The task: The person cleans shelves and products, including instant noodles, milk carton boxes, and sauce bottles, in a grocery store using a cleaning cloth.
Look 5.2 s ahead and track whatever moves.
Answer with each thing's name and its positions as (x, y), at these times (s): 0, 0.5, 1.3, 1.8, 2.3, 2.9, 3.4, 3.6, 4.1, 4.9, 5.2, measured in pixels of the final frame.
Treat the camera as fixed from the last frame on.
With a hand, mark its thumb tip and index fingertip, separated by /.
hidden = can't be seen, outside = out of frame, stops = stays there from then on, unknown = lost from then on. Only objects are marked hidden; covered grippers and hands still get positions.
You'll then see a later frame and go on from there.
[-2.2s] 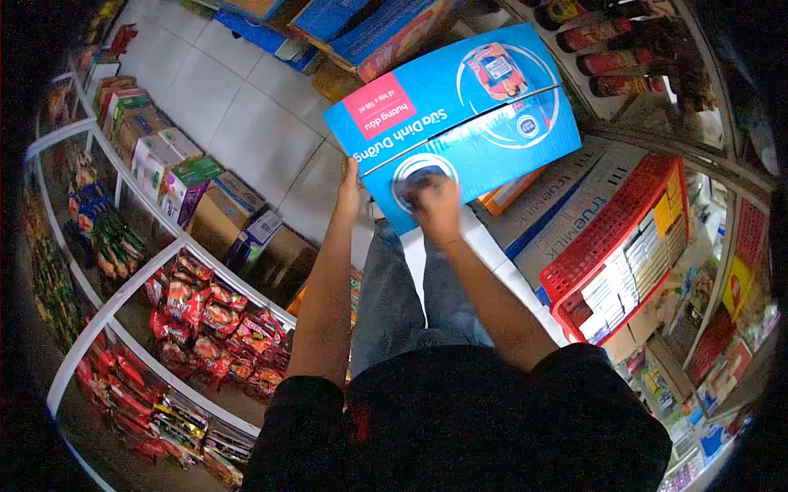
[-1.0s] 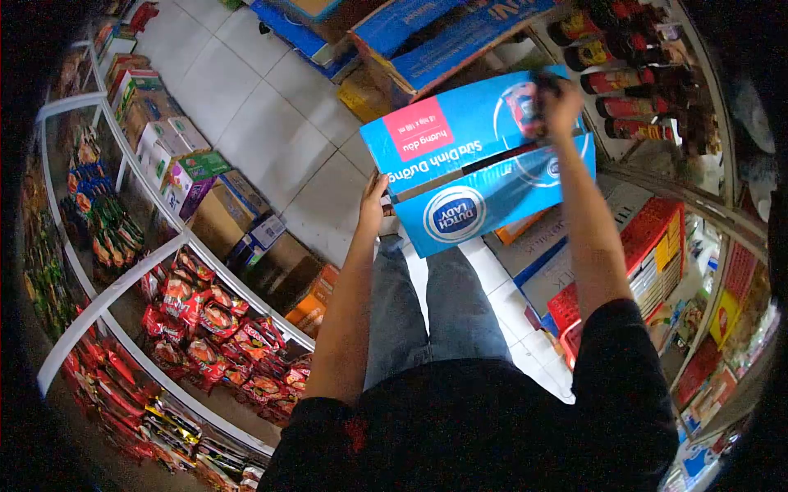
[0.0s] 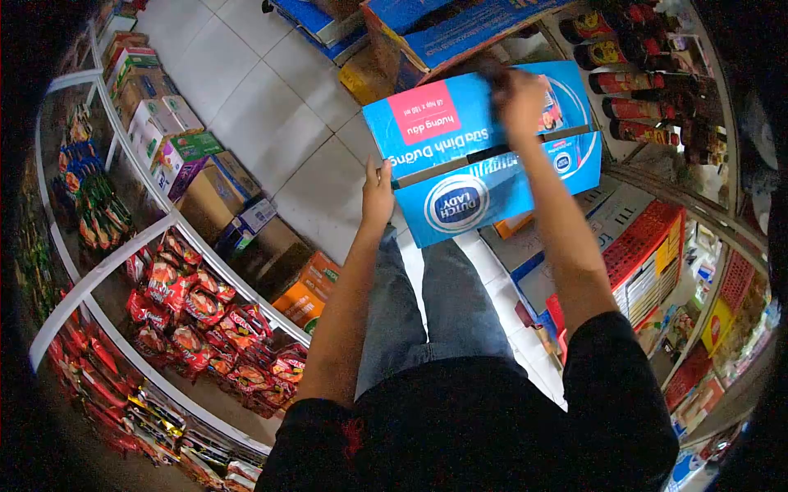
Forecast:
dark patterned cleaning cloth: (497, 84) (442, 107) (573, 140) (453, 191) (471, 277) (520, 362) (530, 418) (531, 417) (577, 394) (602, 363) (601, 347)
left hand: (389, 162)/(379, 153) (393, 168)/(378, 158) (383, 172)/(387, 167) (384, 170)/(379, 162) (379, 161)/(388, 156) outside/(596, 485) outside outside (592, 445)/(590, 440) (597, 352)/(604, 345) (598, 340)/(610, 334)
right hand: (499, 89)/(505, 78) (442, 119)/(457, 103) (571, 149)/(591, 141) (451, 200)/(457, 188) (469, 291)/(477, 273) (519, 362)/(528, 349) (530, 418)/(537, 414) (532, 418)/(537, 414) (574, 397)/(582, 392) (597, 366)/(607, 364) (595, 351)/(606, 348)

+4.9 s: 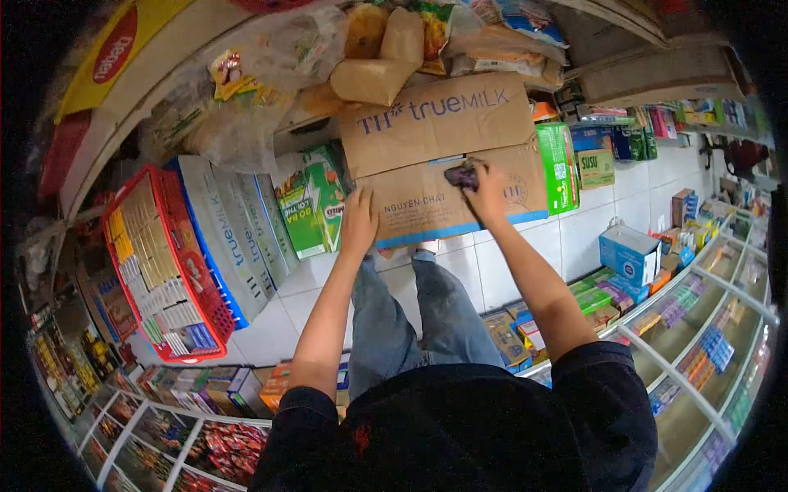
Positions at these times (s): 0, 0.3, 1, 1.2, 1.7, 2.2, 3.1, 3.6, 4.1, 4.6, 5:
dark patterned cleaning cloth: (462, 177) (396, 186) (526, 131) (456, 103) (426, 120) (396, 183) (253, 433) (243, 452) (172, 450) (127, 422) (105, 399)
left hand: (376, 211)/(369, 191) (361, 200)/(362, 170) (404, 209)/(362, 173) (402, 210)/(364, 173) (403, 210)/(364, 172) (394, 210)/(363, 185) (259, 442)/(254, 431) (245, 457)/(248, 455) (168, 445)/(169, 447) (127, 426)/(126, 423) (110, 404)/(109, 401)
right hand: (468, 189)/(474, 164) (405, 198)/(406, 173) (530, 141)/(538, 118) (461, 115)/(469, 93) (447, 125)/(439, 110) (398, 195)/(405, 176) (243, 427)/(237, 426) (237, 448)/(227, 446) (159, 429)/(157, 426) (128, 421)/(125, 418) (99, 392)/(96, 389)

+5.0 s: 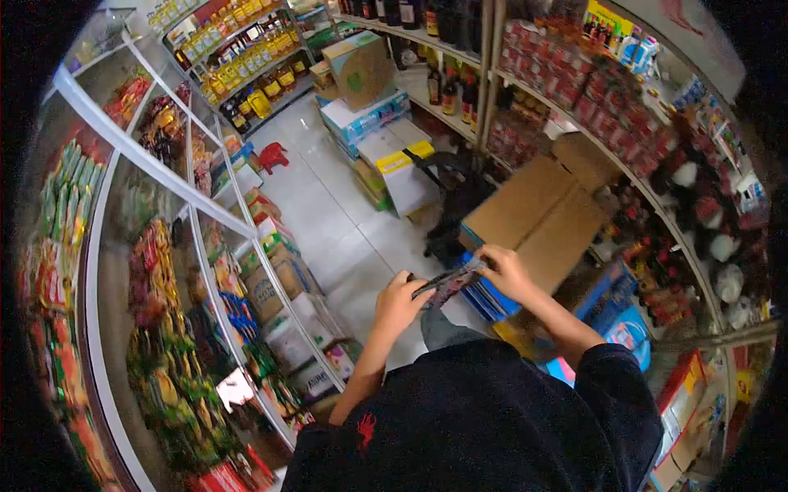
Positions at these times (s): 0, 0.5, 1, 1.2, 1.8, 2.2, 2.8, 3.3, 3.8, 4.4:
dark patterned cleaning cloth: (449, 283) (344, 164) (299, 98) (315, 94) (326, 118) (320, 123) (362, 62) (365, 34) (373, 33) (347, 27)
dark sauce bottle with red cap and yellow-red label: (433, 85) (433, 85) (433, 85) (433, 85) (452, 97) (458, 112) (389, 65) (367, 38) (370, 27) (365, 33)
left hand: (432, 294)/(425, 283) (321, 177)/(326, 170) (296, 106)/(300, 101) (317, 103)/(319, 101) (317, 121)/(319, 111) (317, 122)/(315, 121) (354, 65)/(361, 59) (361, 35)/(368, 33) (368, 40)/(382, 24) (350, 28)/(366, 23)
right hand: (478, 271)/(479, 256) (363, 152)/(364, 142) (300, 90)/(301, 85) (325, 83)/(327, 81) (446, 86)/(461, 84) (463, 97)/(466, 100) (388, 47)/(392, 48) (358, 24)/(363, 26) (360, 14)/(367, 17) (360, 16)/(362, 20)

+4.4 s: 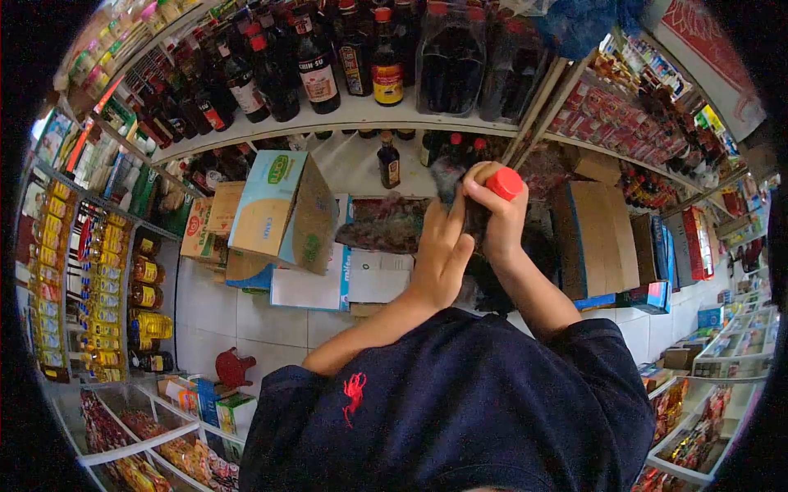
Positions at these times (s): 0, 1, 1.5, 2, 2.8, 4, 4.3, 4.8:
dark patterned cleaning cloth: (412, 219) (405, 228) (416, 250) (458, 238) (438, 236) (423, 257) (427, 277) (425, 247)
dark sauce bottle with red cap and yellow-red label: (478, 215) (454, 237) (489, 244) (492, 247) (496, 254) (515, 242) (490, 266) (483, 232)
left hand: (478, 236)/(469, 190) (388, 187)/(410, 183) (411, 223)/(416, 221) (456, 220)/(468, 212) (436, 197)/(463, 198) (438, 211)/(465, 219) (454, 222)/(471, 237) (456, 215)/(465, 206)
right hand: (465, 183)/(476, 192) (492, 324)/(511, 290) (577, 186)/(580, 191) (508, 237)/(528, 233) (549, 312)/(574, 290) (623, 245)/(621, 226) (548, 304)/(551, 265) (488, 207)/(504, 206)

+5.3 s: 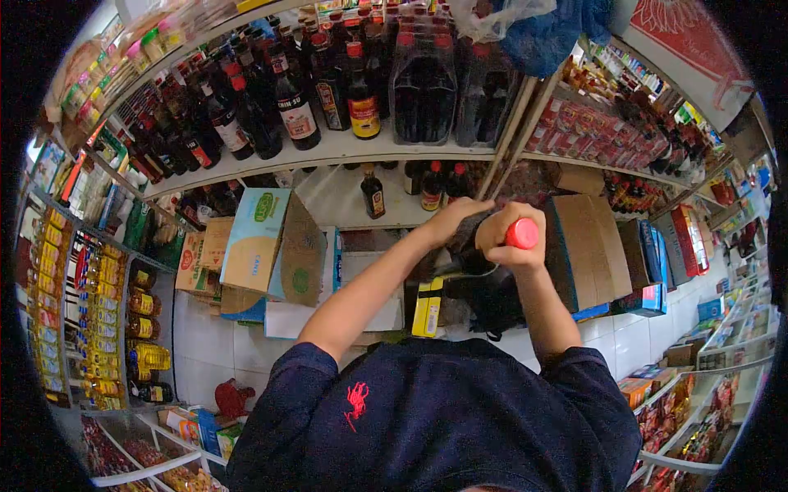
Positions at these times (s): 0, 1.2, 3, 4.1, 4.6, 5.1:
dark patterned cleaning cloth: (465, 240) (414, 303) (317, 385) (329, 327) (355, 328) (386, 329)
dark sauce bottle with red cap and yellow-red label: (483, 244) (462, 261) (405, 197) (404, 187) stops
left hand: (487, 192)/(494, 214) (427, 255)/(436, 264) (280, 381)/(270, 377) (294, 331)/(285, 326) (456, 352)/(450, 343) (448, 341)/(443, 330)
right hand: (488, 252)/(500, 237) (475, 242)/(488, 226) (401, 175)/(398, 174) (410, 175)/(417, 165) (425, 182)/(427, 172) (435, 195)/(437, 187)

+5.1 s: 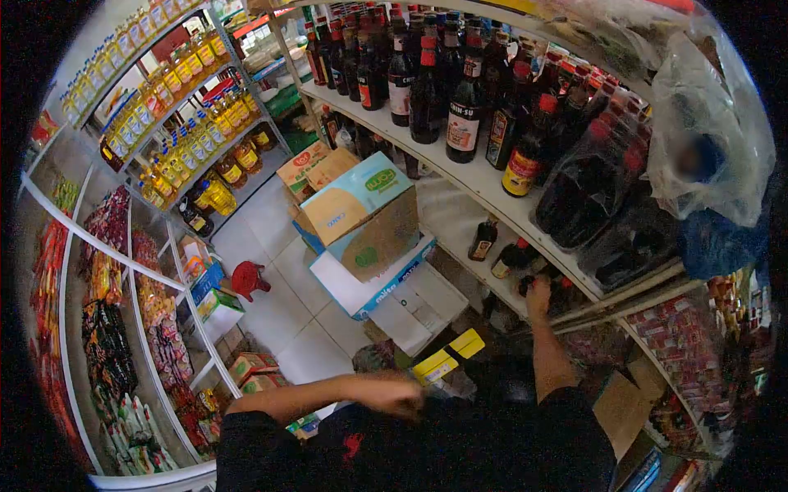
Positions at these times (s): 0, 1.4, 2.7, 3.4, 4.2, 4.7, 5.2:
dark patterned cleaning cloth: (373, 362) (465, 311) (392, 285) (369, 283) (454, 263) (371, 257) (351, 267)
dark sauce bottle with red cap and yellow-red label: (531, 283) (411, 295) (392, 309) (378, 300) (377, 295) (374, 310) (370, 277)
left hand: (403, 415)/(410, 403) (392, 337)/(426, 294) (376, 345)/(400, 305) (356, 334)/(390, 292) (355, 331)/(388, 293) (368, 338)/(385, 296) (372, 306)/(365, 267)
right hand: (529, 285)/(537, 280) (447, 322)/(458, 306) (401, 258)/(452, 216) (389, 257)/(375, 240) (463, 270)/(471, 234) (383, 246)/(403, 219) (361, 283)/(385, 243)

